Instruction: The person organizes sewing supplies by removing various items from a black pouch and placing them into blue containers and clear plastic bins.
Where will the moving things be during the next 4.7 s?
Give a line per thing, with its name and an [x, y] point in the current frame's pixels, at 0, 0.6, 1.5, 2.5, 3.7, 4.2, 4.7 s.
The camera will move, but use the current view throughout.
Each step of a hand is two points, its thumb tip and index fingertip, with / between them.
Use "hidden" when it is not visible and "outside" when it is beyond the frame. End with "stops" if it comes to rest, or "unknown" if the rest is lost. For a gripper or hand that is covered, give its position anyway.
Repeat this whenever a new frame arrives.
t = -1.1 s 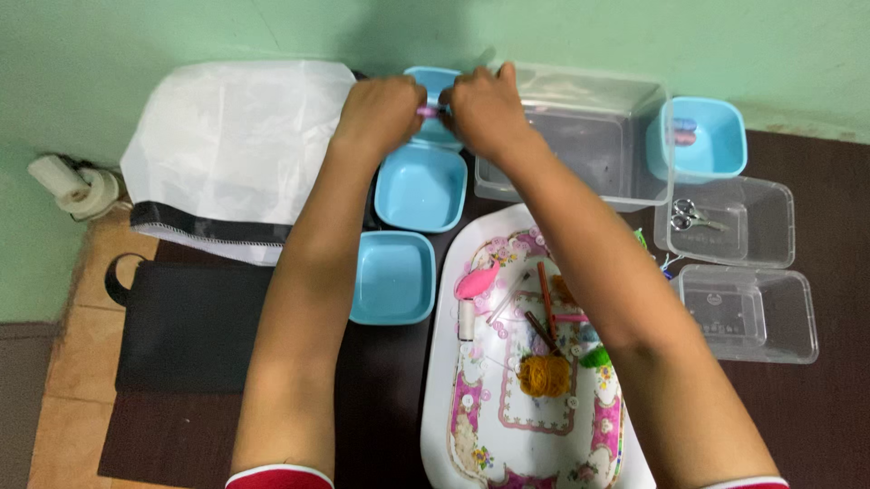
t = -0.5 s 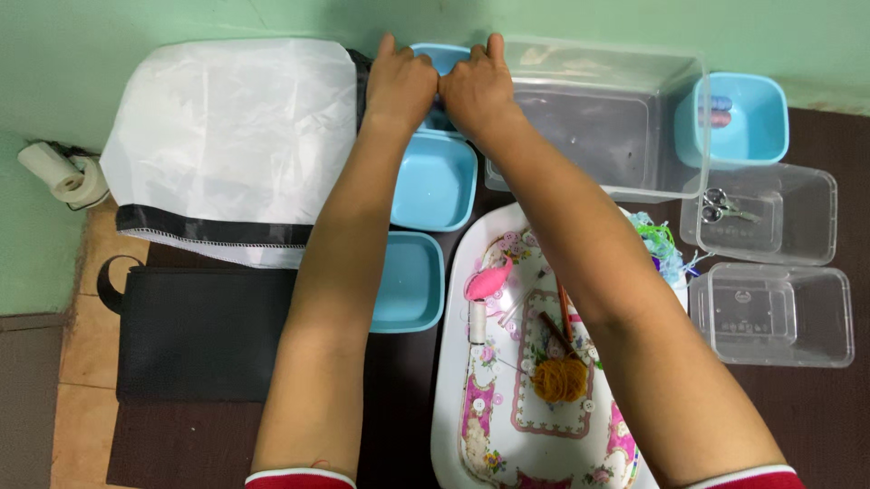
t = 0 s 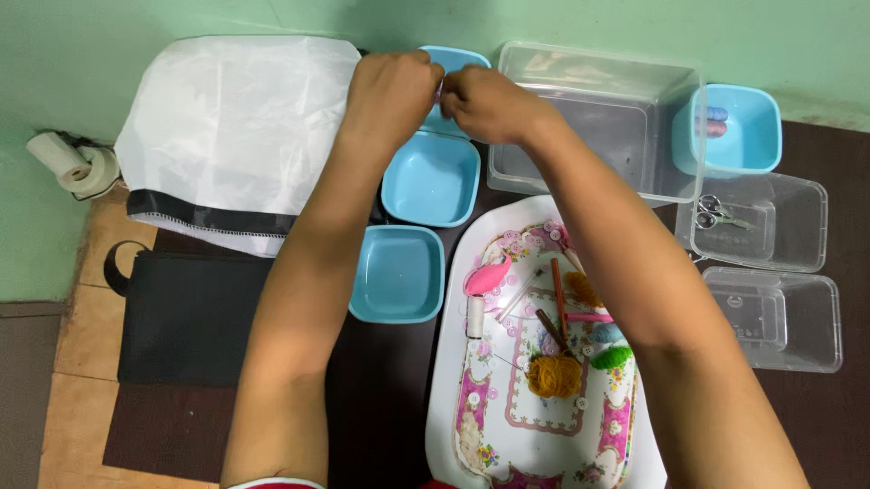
pink oval plastic tool: [485, 278] [485, 278] [485, 278] hidden hidden [514, 295] [528, 356]
small pink button: hidden hidden hidden [539, 245] [427, 206] stops
left hand: [430, 90]/[427, 87] [415, 248]/[424, 226] [424, 239]/[429, 233] [541, 256]/[539, 241] [511, 264]/[514, 260] [521, 314]/[523, 291] [512, 266]/[521, 254]
right hand: [449, 98]/[452, 106] [445, 162]/[425, 154] [545, 243]/[521, 227] [548, 247]/[551, 236] [547, 272]/[535, 253] [559, 269]/[549, 252] [547, 271]/[539, 244]

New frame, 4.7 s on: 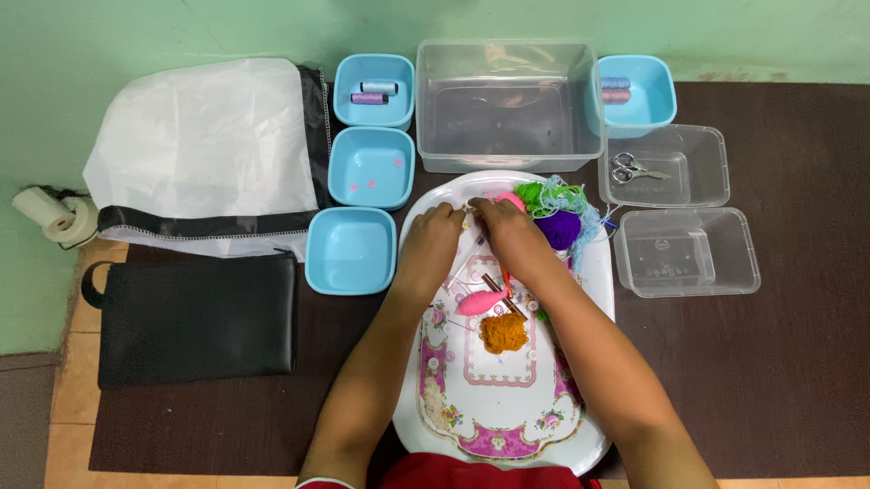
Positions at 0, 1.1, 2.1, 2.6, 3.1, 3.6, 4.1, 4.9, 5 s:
left hand: [454, 228]/[461, 217] [458, 219]/[464, 207] [401, 187]/[393, 166] [456, 235]/[454, 228] [446, 231]/[452, 229] [450, 224]/[454, 224] [447, 226]/[451, 225] [449, 226]/[455, 218] [446, 228]/[450, 226]
right hand: [484, 226]/[474, 204] [485, 216]/[483, 206] [475, 227]/[467, 216] [474, 228]/[465, 216] [476, 222]/[470, 209] [415, 177]/[410, 165] [488, 207]/[478, 195] [475, 219]/[469, 202] [479, 214]/[474, 198]

